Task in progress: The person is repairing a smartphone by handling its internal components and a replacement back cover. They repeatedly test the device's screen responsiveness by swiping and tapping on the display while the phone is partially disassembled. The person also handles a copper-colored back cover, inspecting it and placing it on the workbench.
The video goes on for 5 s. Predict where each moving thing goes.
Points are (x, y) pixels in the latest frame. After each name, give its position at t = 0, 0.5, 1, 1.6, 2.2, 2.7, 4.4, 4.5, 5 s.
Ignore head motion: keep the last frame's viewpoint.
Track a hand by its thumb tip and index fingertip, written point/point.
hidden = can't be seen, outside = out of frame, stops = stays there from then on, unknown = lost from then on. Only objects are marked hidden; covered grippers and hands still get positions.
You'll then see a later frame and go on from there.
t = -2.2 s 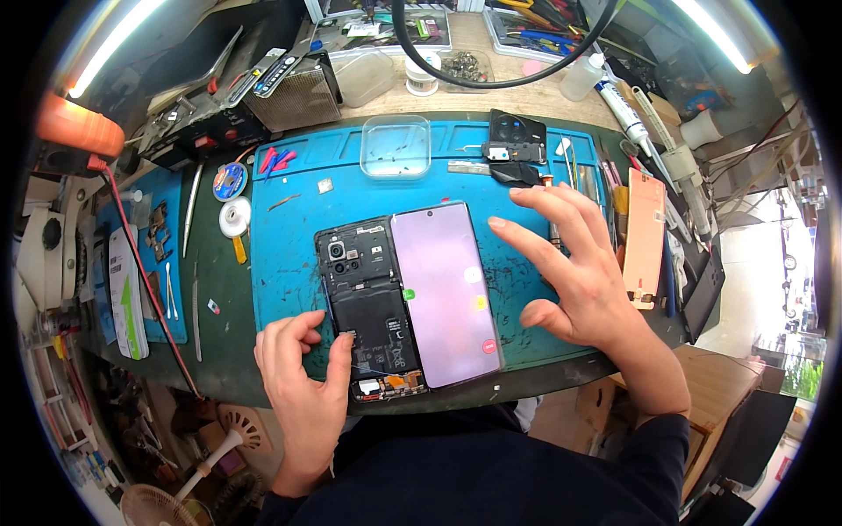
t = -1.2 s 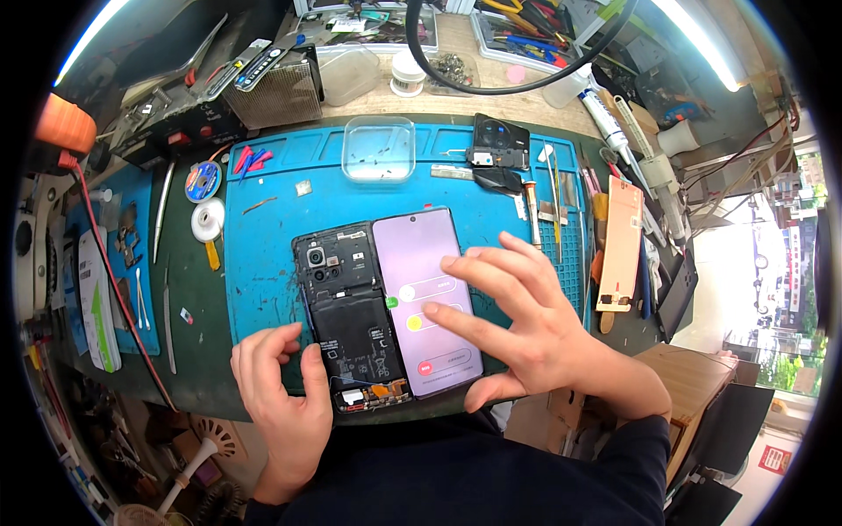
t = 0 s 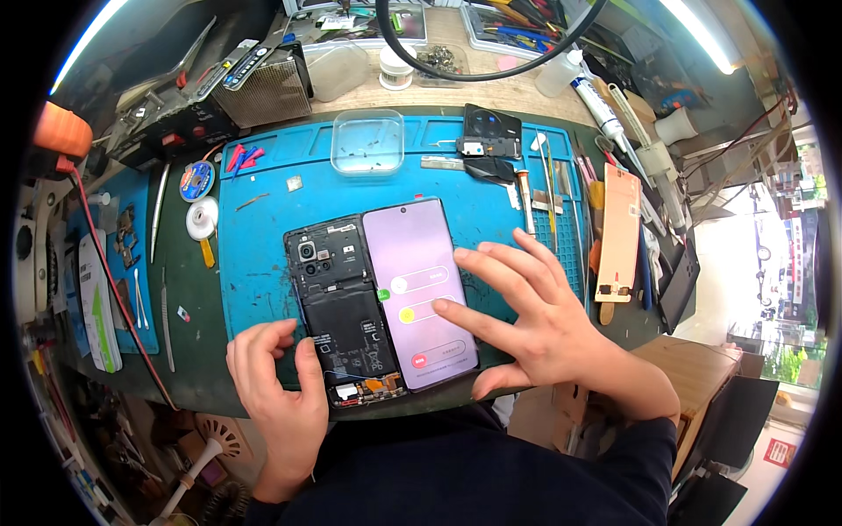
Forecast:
clear protective film with green tab: (420, 293) (420, 293) (420, 293) (420, 293) (420, 293) (421, 292) (391, 294) stops
left hand: (304, 345)/(290, 326) (302, 342)/(289, 324) (388, 403)/(371, 382) (421, 390)/(412, 353) (413, 386)/(407, 350) (415, 385)/(409, 348) (415, 382)/(379, 348) (410, 376)/(377, 348) (424, 387)/(391, 348)
right hand: (464, 397)/(444, 305) (441, 406)/(420, 313) (490, 370)/(483, 308) (497, 355)/(483, 338) (498, 356)/(485, 344) (466, 369)/(462, 353) (453, 370)/(447, 274) stops

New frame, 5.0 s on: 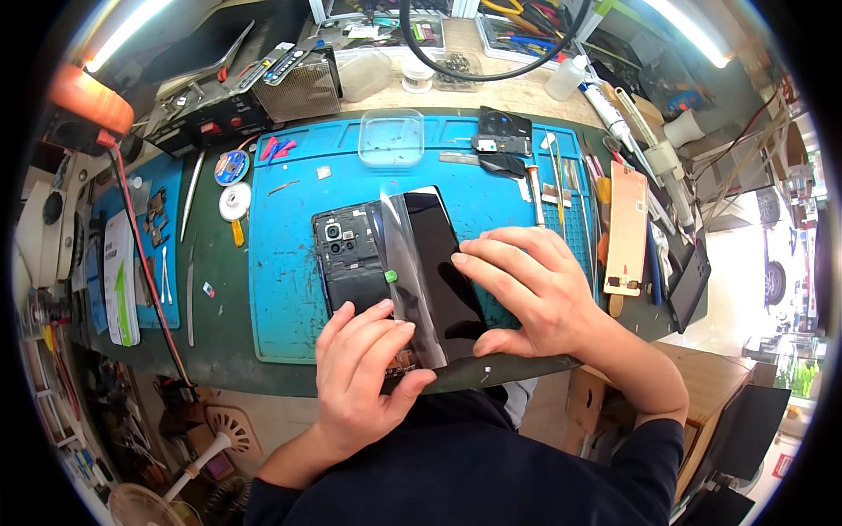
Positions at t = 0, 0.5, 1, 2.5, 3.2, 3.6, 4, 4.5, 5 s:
clear protective film with green tab: (410, 276) (436, 279) (436, 279) (436, 279) (447, 281) (442, 280) (443, 279) (440, 280) (423, 283)
left hand: (435, 368)/(406, 328) (450, 384)/(429, 332) (335, 340)/(305, 301) (361, 325)/(342, 300) (420, 351)/(421, 318) (436, 370)/(434, 327) (435, 365)/(430, 322) (435, 364)/(430, 319) (432, 366)/(438, 319)
right hand: (466, 350)/(461, 257) (444, 217)/(428, 162) (439, 208)/(430, 157) (444, 190)/(427, 156) (450, 196)/(439, 161) (440, 202)/(429, 172) (459, 212)/(441, 168) (439, 209)/(420, 163) (397, 226)/(380, 192)

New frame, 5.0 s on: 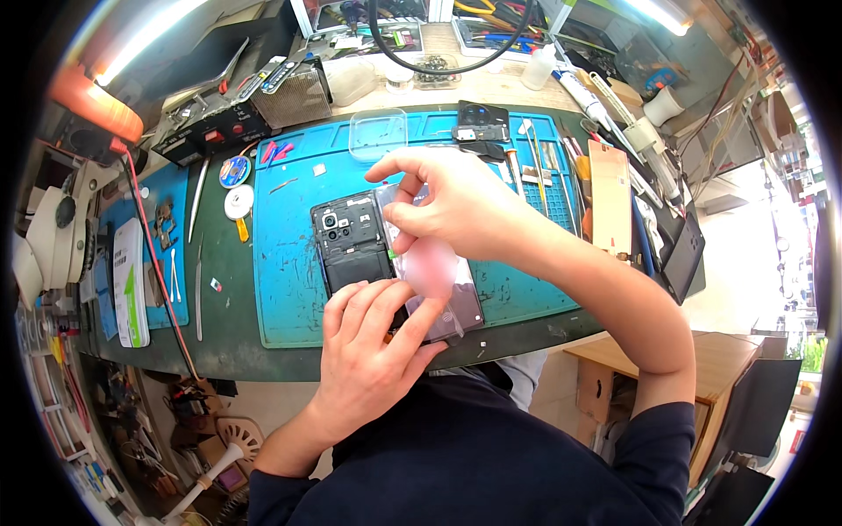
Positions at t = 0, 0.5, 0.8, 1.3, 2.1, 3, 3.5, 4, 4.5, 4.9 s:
clear protective film with green tab: (416, 263) (407, 266) (393, 267) (404, 269) (400, 271) stops
left hand: (431, 348)/(432, 298) (439, 353)/(410, 293) (447, 369)/(397, 294) (340, 309)/(308, 291) (347, 305)/(320, 286) (344, 311)/(335, 280) (376, 322)/(390, 297) (373, 320)/(382, 302) stops
right hand: (388, 211)/(373, 184) (443, 213)/(439, 184) (436, 273)/(405, 245) (417, 301)/(391, 263) (420, 288)/(378, 235) (418, 289)/(377, 231) (415, 289)/(380, 231) (489, 362)/(457, 296) (487, 350)/(462, 278) (458, 314)/(432, 228)

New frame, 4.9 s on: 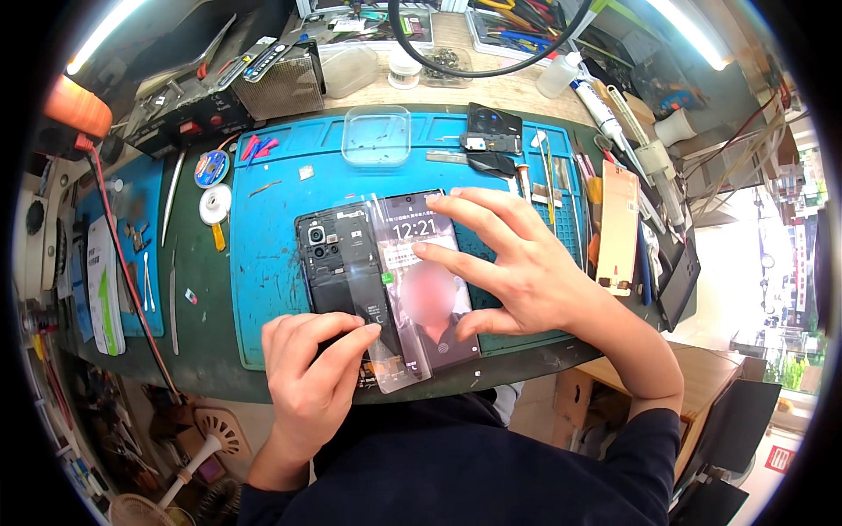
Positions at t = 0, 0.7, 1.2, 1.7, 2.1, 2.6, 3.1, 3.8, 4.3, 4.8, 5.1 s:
clear protective film with green tab: (387, 293) (384, 294) (385, 293) (385, 293) (427, 282) stops
left hand: (358, 346)/(370, 328) (357, 347)/(368, 329) (358, 347)/(367, 330) (358, 347)/(369, 328) (367, 347)/(378, 323) (326, 331)/(296, 292) (329, 325)/(301, 303) (339, 312)/(310, 299) stops
right hand: (452, 341)/(429, 247) (439, 350)/(430, 245) (460, 335)/(464, 240) (451, 339)/(452, 246) (469, 324)/(474, 221) (441, 378)/(429, 292) (472, 294)/(466, 223) (497, 288)/(494, 232) (463, 290)/(439, 249) (476, 302)/(456, 267) (479, 294)/(458, 261)

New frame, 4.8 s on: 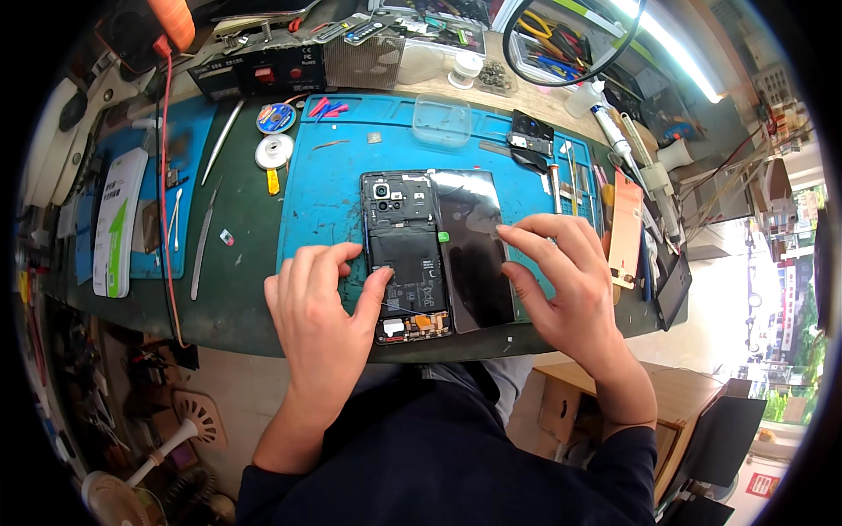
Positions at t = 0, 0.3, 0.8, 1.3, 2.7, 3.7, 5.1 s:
left hand: (377, 275)/(355, 252) (378, 276)/(357, 253) (378, 278)/(354, 256) (374, 284)/(353, 258) (365, 285)/(343, 262) (341, 275)/(326, 255) (354, 274)/(336, 254)
right hand: (514, 271)/(506, 233) (516, 265)/(508, 229) (522, 256)/(518, 219) (525, 240)/(522, 206) (532, 243)/(530, 210) (566, 311)/(576, 292) (566, 309)/(571, 290)

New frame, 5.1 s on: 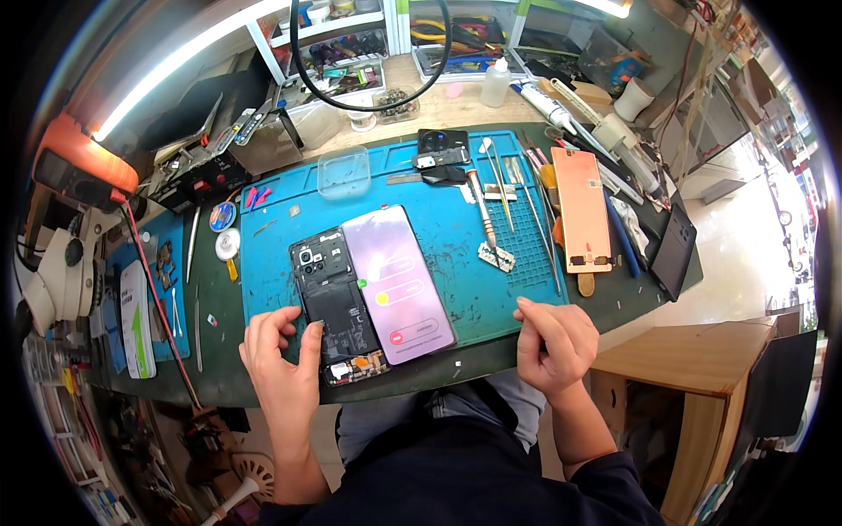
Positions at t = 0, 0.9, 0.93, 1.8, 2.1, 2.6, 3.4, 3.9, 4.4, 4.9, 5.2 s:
copper-colored phone panel: (581, 210) (581, 210) (581, 210) (581, 210) (581, 210) (581, 210) (581, 210) (581, 210) (584, 207) (603, 206) (478, 240)
left hand: (316, 328)/(297, 315) (316, 330)/(299, 314) (316, 330)/(299, 314) (325, 330)/(304, 317) (326, 332)/(304, 317) (326, 332)/(304, 317) (318, 332)/(298, 318) (304, 331)/(298, 327) (301, 339)/(277, 310) (318, 338)/(280, 305) (299, 370)/(263, 353)
right hand: (531, 315)/(522, 296) (539, 312)/(527, 299) (539, 311)/(527, 299) (491, 319)/(489, 282) (399, 356)/(389, 272) (453, 320)/(463, 248) (492, 304)/(506, 264) (492, 306)/(497, 299) (577, 224)/(615, 188) (625, 213)/(616, 195) (514, 259)/(500, 225)

